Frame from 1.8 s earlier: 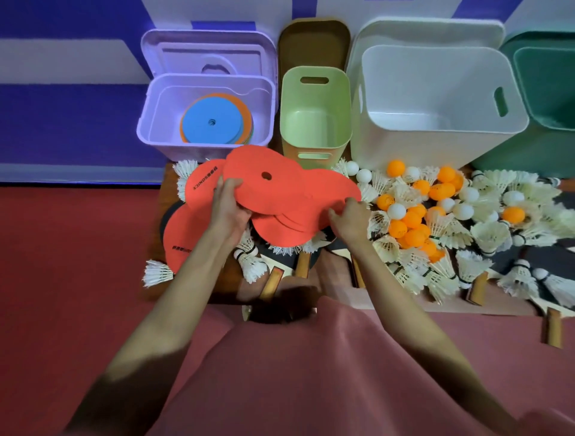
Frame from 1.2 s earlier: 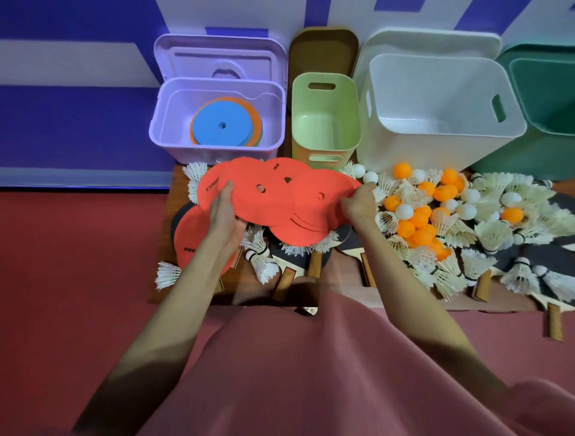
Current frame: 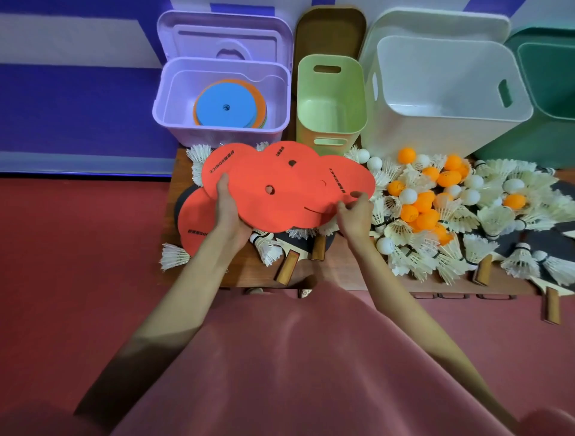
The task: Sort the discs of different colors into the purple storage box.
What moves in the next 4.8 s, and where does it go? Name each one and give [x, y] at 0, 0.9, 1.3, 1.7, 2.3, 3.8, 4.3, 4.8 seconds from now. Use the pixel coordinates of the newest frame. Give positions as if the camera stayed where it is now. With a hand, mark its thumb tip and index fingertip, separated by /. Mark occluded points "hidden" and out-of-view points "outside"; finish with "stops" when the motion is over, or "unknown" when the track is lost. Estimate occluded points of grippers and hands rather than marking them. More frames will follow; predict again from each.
red marker disc stack: [270, 190] [250, 192] [234, 190] hidden hidden hidden hidden hidden
red marker disc: [323, 183] [316, 173] [277, 185] [281, 192] [273, 192] hidden hidden hidden
red marker disc: [358, 182] [358, 182] [358, 182] [358, 182] [347, 173] [225, 179] [212, 182] [192, 177]
red marker disc: [310, 216] [310, 216] [310, 216] [310, 216] [310, 216] [310, 216] [305, 194] [301, 181]
left hand: [228, 174]/[251, 173] [206, 175]/[231, 175] [215, 171]/[243, 171] [239, 174]/[269, 172] [235, 173]/[261, 171] [210, 176]/[234, 170] [205, 176]/[229, 171] [183, 164]/[210, 166]
right hand: [339, 201]/[350, 195] [347, 178]/[352, 162] [307, 185]/[309, 169] [313, 190]/[314, 175] [348, 205]/[350, 205] [290, 196]/[294, 193] [322, 209]/[332, 216] [334, 188]/[339, 184]

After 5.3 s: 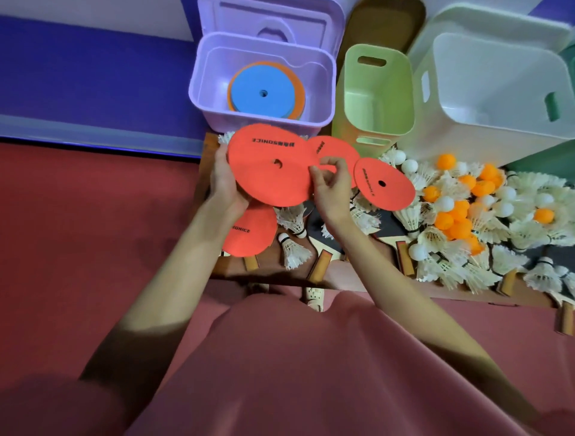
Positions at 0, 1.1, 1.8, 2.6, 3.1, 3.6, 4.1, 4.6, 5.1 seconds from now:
red marker disc: [277, 165] [261, 76] [266, 90] stops
red marker disc: [270, 157] [270, 157] [270, 157] [268, 164] [281, 163] [289, 168] [260, 192] [229, 208] [197, 219]
red marker disc: [251, 226] [251, 226] [251, 226] [239, 211] [238, 210] [235, 207] [211, 198] hidden hidden
red marker disc: hidden hidden hidden hidden hidden [230, 246] [230, 246] [230, 246] [233, 228]
left hand: [229, 142]/[255, 137] [229, 81]/[223, 79] [226, 120]/[232, 118] [235, 216]/[212, 195] [240, 216]/[207, 192] [233, 199]/[229, 194] [207, 174]/[229, 179] [191, 194]/[210, 193] [153, 210]/[181, 203]
right hand: [315, 168]/[320, 163] [294, 70]/[294, 86] [292, 136]/[291, 132] [289, 152]/[292, 143] [308, 161]/[313, 156] [316, 172]/[325, 165] [286, 190]/[290, 180] [279, 194]/[284, 187] [261, 211]/[280, 205]

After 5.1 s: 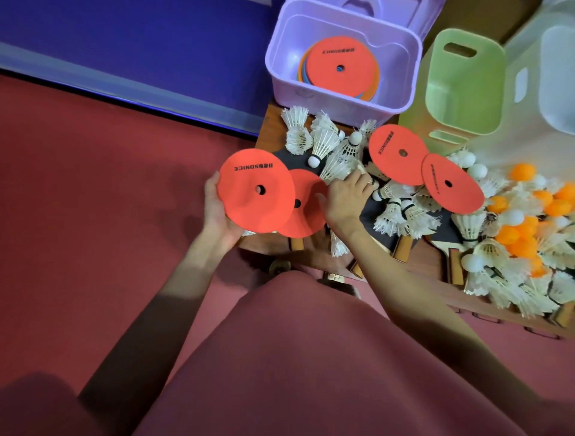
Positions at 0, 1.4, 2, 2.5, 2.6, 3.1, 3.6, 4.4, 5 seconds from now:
red marker disc: [303, 203] [422, 184] [445, 186] [445, 183] [446, 182] hidden hidden hidden hidden
red marker disc: [450, 183] [450, 183] [453, 183] [465, 162] [475, 157] [398, 172] [360, 165] [320, 149] hidden
red marker disc: [401, 154] [401, 154] [401, 154] [401, 154] [401, 154] [401, 154] [402, 150] [411, 151] [321, 139]
left hand: [219, 173]/[246, 171] [348, 153]/[371, 155] [366, 154]/[386, 160] [366, 149]/[384, 155] [367, 149]/[384, 154] [372, 151]/[390, 155] [344, 139]/[369, 142] [295, 117]/[320, 120] [281, 110]/[312, 113]
right hand: [319, 192]/[338, 189] [416, 192]/[415, 197] [456, 206]/[460, 209] [488, 189]/[496, 190] [503, 183]/[510, 186] [446, 197]/[451, 205] [428, 171]/[428, 184] [432, 161]/[441, 154] [358, 158]/[361, 148]

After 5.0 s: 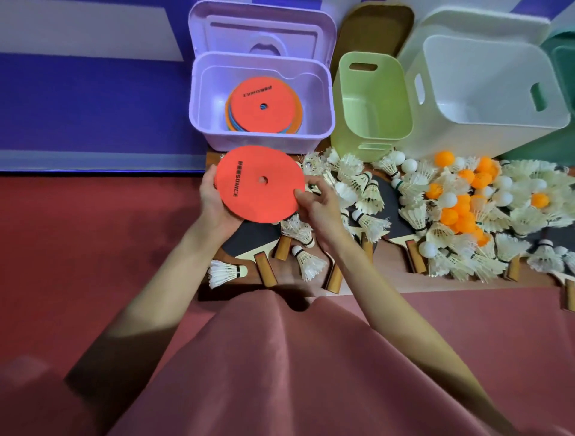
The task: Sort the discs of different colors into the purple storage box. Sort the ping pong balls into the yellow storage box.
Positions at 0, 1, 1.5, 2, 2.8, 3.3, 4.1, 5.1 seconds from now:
red marker disc: [261, 182] [265, 95] [263, 102] stops
white ping pong ball: [428, 248] [428, 248] [428, 248] [428, 248] [428, 248] [430, 249] [372, 119] hidden
orange ping pong ball: hidden hidden hidden hidden [478, 228] [470, 226] [410, 115] hidden
left hand: [215, 168]/[247, 161] [233, 97]/[233, 99] [235, 105]/[232, 97] [286, 151]/[294, 144] [450, 231]/[447, 223] [437, 254]/[426, 241] [376, 125]/[371, 107] [447, 189]/[447, 179]
right hand: [299, 193]/[299, 183] [289, 95]/[297, 101] [296, 106]/[299, 105] [366, 198]/[367, 190] [478, 234]/[482, 218] [466, 223]/[472, 218] [408, 120]/[411, 110] [475, 197]/[475, 184]

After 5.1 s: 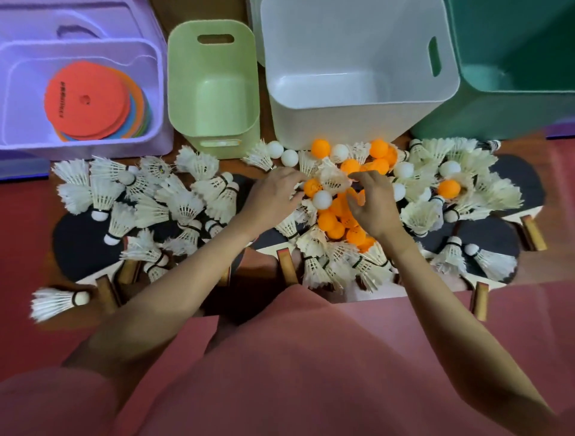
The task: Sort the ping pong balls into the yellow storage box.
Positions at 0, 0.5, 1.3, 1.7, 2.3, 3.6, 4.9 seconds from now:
white ping pong ball: [323, 200] [323, 198] [206, 113] [224, 111] [247, 108] stops
orange ping pong ball: [340, 206] [346, 204] [268, 128] [247, 93] stops
orange ping pong ball: [321, 148] [321, 148] [321, 148] [321, 148] [321, 148] [207, 114] hidden
white ping pong ball: [340, 153] [340, 153] [340, 153] [340, 153] [342, 151] [231, 99] [209, 86]
white ping pong ball: [289, 158] [289, 158] [289, 158] [289, 158] hidden hidden [302, 147]
left hand: [301, 191]/[304, 178] [329, 203]/[321, 189] [209, 122]/[197, 104] [204, 116]/[198, 103] [314, 151]/[311, 135] [207, 121]/[198, 100] [273, 145]/[278, 140]
right hand: [348, 196]/[351, 178] [336, 215]/[348, 188] [263, 134]/[268, 121] [252, 130]/[252, 120] [336, 156]/[346, 138] [236, 109]/[246, 94] [310, 151]/[314, 142]

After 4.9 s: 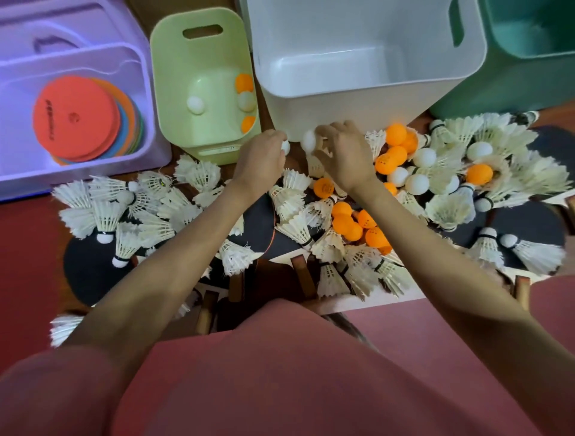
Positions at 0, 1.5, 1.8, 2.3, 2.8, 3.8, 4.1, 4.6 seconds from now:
white ping pong ball: [284, 147] hidden [196, 107] stops
white ping pong ball: [309, 141] hidden [226, 116] stops
orange ping pong ball: [342, 223] [342, 223] [342, 223] [342, 223] [348, 219] [209, 130] stops
orange ping pong ball: [376, 237] [376, 237] [376, 237] [376, 237] [375, 236] [227, 131] stops
left hand: [277, 147]/[281, 140] [193, 119]/[189, 102] [277, 165]/[280, 152] [348, 233]/[349, 215] [351, 228]/[353, 204] [187, 127]/[174, 105] [246, 156]/[246, 143] [345, 217]/[346, 203]
right hand: [319, 149]/[322, 138] [255, 130]/[256, 112] [356, 168]/[355, 153] [380, 242]/[382, 222] [385, 238]/[370, 222] [241, 112]/[236, 86] [322, 160]/[316, 144] [370, 236]/[367, 209]

